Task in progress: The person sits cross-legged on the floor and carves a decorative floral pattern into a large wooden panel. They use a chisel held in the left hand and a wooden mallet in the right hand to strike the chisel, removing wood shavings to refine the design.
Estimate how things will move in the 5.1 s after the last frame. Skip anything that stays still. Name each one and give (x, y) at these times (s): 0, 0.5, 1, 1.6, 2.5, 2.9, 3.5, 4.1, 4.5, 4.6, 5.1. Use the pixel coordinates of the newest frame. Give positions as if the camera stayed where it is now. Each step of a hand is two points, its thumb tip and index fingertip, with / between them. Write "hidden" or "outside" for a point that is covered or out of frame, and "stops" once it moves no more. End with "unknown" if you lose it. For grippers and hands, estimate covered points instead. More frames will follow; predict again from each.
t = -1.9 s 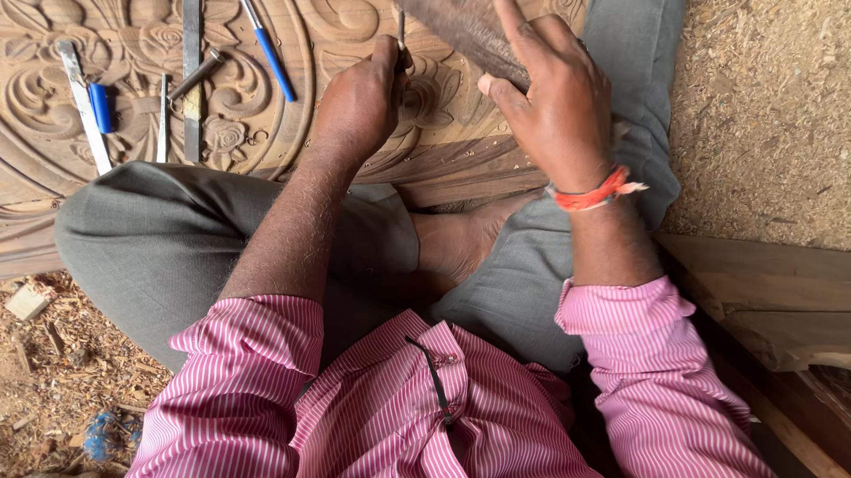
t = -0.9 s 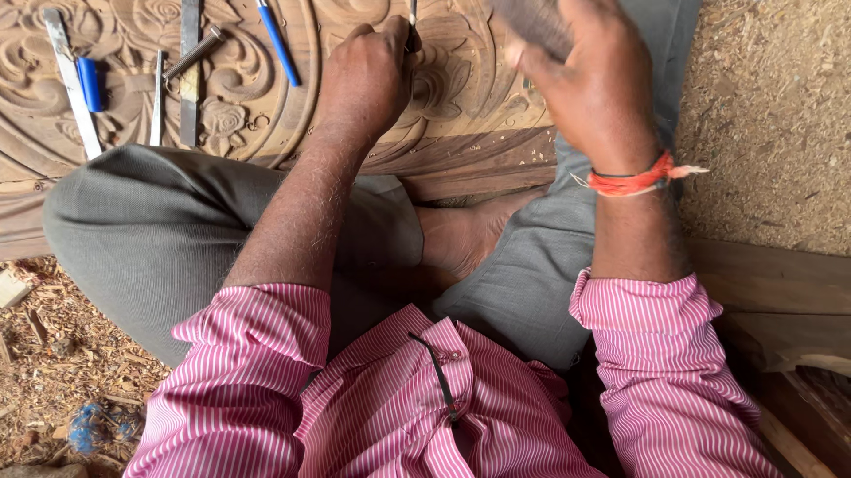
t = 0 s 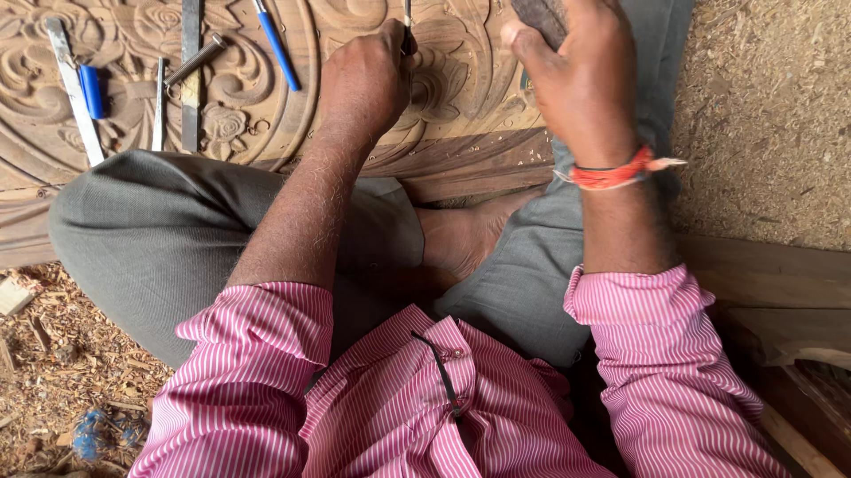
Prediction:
thin metal carving chisel: (407, 23) (407, 23) (409, 28) (413, 29) (420, 33) (417, 38) (420, 41) (422, 57) (339, 42) (348, 66) (375, 60)
dark wooden mallet stick: (543, 19) (524, 18) (513, 27) (549, 23) (509, 35) (497, 39) (522, 56) (492, 65) (529, 103) (514, 86) (495, 62)
left hand: (415, 55)/(400, 50) (413, 58)/(397, 48) (414, 59)/(400, 53) (414, 62)/(400, 52) (416, 69)/(403, 59) (419, 70)/(404, 65) (419, 78)/(405, 68) (417, 79)/(404, 72) (334, 72)/(321, 37) (341, 87)/(335, 76) (389, 101)/(376, 82)
right hand: (506, 36)/outside (511, 58)/outside (516, 72)/outside (518, 45)/outside (520, 88)/outside (515, 102)/(540, 5) (518, 109)/(559, 23) (514, 138)/(547, 52) (513, 124)/(514, 114) (493, 115)/(501, 101) (470, 101)/(487, 70)

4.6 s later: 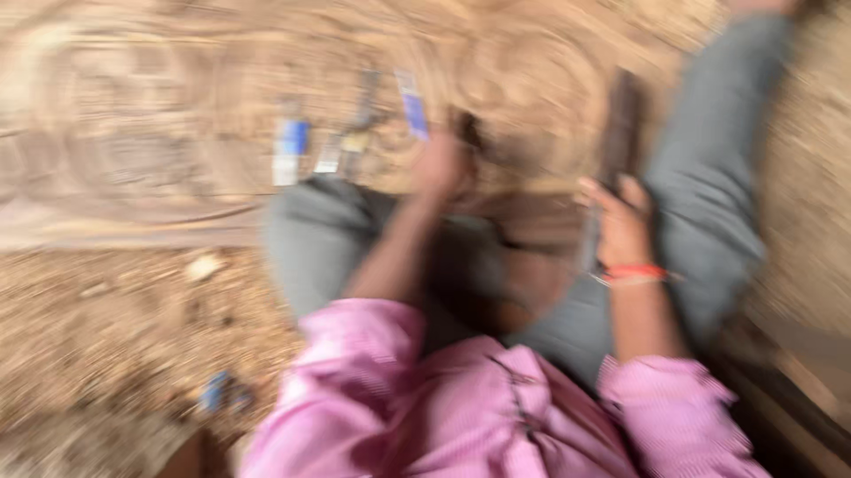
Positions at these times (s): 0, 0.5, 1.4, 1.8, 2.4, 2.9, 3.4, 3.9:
thin metal carving chisel: (468, 130) (494, 127) (505, 117) (535, 128) (537, 126) (537, 121) (552, 117) (552, 125)
dark wooden mallet stick: (613, 162) (597, 141) (605, 157) (600, 165) (598, 146) (609, 149) (603, 165) (600, 169)
left hand: (459, 145)/(455, 136) (498, 160)/(490, 144) (503, 129)/(495, 120) (524, 137)/(516, 127) (514, 143)/(521, 129) (521, 133)/(526, 119) (541, 136)/(530, 124) (538, 138)/(532, 125)
right hand: (589, 183)/(598, 173) (568, 171)/(588, 147) (571, 183)/(592, 161) (571, 189)/(585, 160) (575, 175)/(585, 155) (587, 166)/(592, 162) (585, 176)/(586, 178) (583, 178)/(585, 178)

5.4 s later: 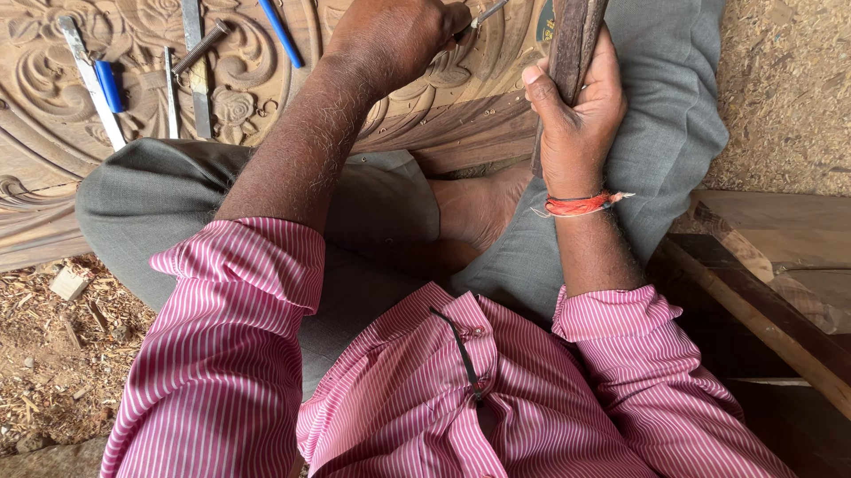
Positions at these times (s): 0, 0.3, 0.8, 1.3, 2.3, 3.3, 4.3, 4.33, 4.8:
thin metal carving chisel: (477, 20) (482, 25) (472, 16) (469, 8) hidden (448, 2) (439, 8) stops
dark wooden mallet stick: (569, 56) (543, 53) (565, 57) (589, 58) (588, 49) (557, 33) (552, 32) (538, 29) (545, 28)
left hand: (445, 28)/(450, 20) (455, 31)/(454, 29) (456, 27)/(453, 15) (434, 24)/(453, 10) (432, 16)/(440, 5) (425, 33)/(430, 17) (419, 33)/(411, 25) (420, 33)/(411, 26) (417, 28)/(404, 23)
right hand: (528, 68)/(578, 15) (517, 75)/(588, 3) (530, 83)/(588, 8) (544, 93)/(605, 13) (556, 87)/outside (552, 68)/outside (547, 59)/outside (545, 62)/outside (546, 66)/outside

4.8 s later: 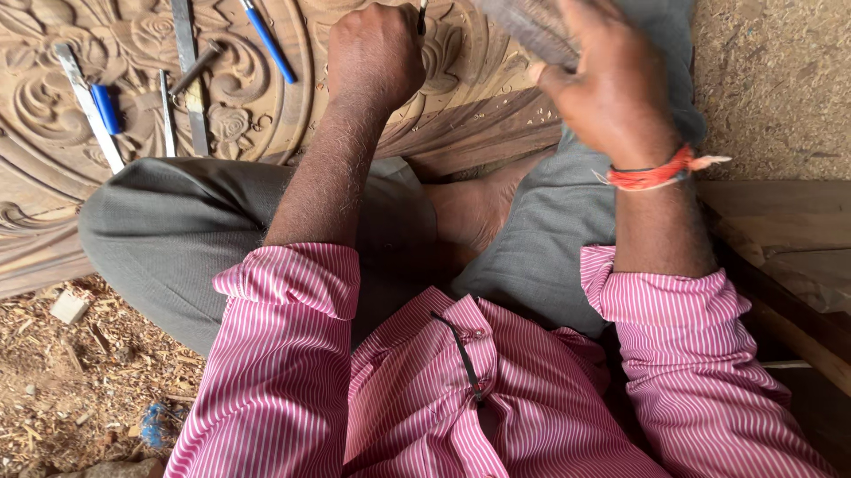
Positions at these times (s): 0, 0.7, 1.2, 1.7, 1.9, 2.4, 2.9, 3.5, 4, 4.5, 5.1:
thin metal carving chisel: (422, 15) (406, 16) (411, 19) (404, 11) (414, 42) (453, 12) stops
dark wooden mallet stick: (535, 29) (523, 24) (536, 29) (509, 19) (525, 34) (537, 68) (541, 66) (551, 60) (570, 52) (543, 50) (574, 50)
left hand: (408, 34)/(395, 30) (408, 31)/(394, 35) (411, 38)/(395, 41) (410, 44)/(396, 45) (414, 53)/(401, 44) (423, 31)/(425, 18) (429, 33)/(427, 9) (428, 32)/(430, 15) (430, 25)/(435, 14) (426, 20)/(434, 9) (424, 26)/(429, 4)
right hand: (537, 66)/outside (538, 65)/outside (531, 71)/outside (532, 79)/outside (521, 86)/outside (523, 89)/(521, 69) (525, 83)/(526, 70) (529, 78)/(541, 53) (532, 86)/(590, 9) (527, 93)/(577, 17) (537, 84)/(581, 1)

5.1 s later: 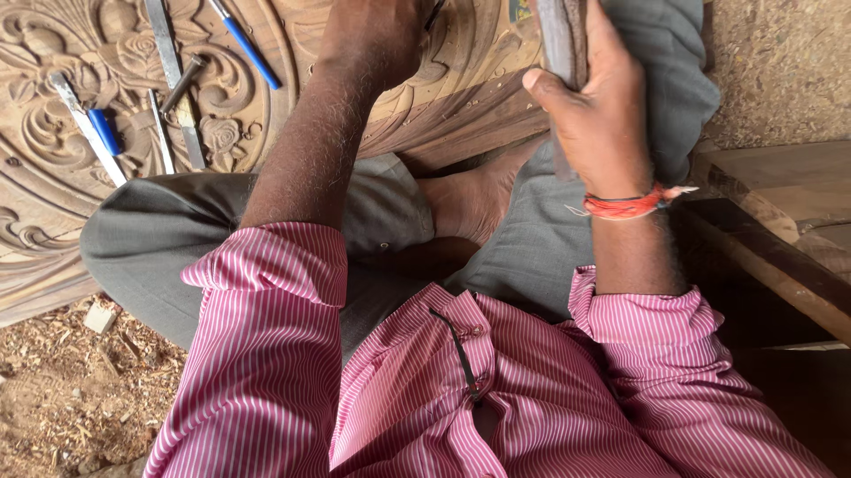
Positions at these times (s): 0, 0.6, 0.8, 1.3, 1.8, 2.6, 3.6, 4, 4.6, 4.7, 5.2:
thin metal carving chisel: (435, 12) (427, 10) (424, 12) (419, 13) (416, 13) (401, 19) (391, 27) (333, 70) (330, 93) stops
dark wooden mallet stick: (562, 45) (548, 40) (557, 34) (537, 33) (557, 28) (534, 30) (477, 29) (497, 61) (498, 68) stops
left hand: (413, 31)/(416, 8) (411, 28)/(401, 12) (411, 34)/(401, 14) (403, 34)/(394, 20) (398, 32)/(392, 27) (400, 38)/(385, 45) (399, 51)/(383, 53) (351, 74)/(347, 75) (347, 89)/(333, 96) (352, 90)/(335, 96) (356, 89)/(338, 92)
right hand: (525, 85)/outside (530, 86)/outside (529, 71)/outside (532, 79)/outside (532, 58)/outside (512, 64)/outside (512, 92)/outside (491, 95)/(490, 59) (487, 92)/(489, 94) stops

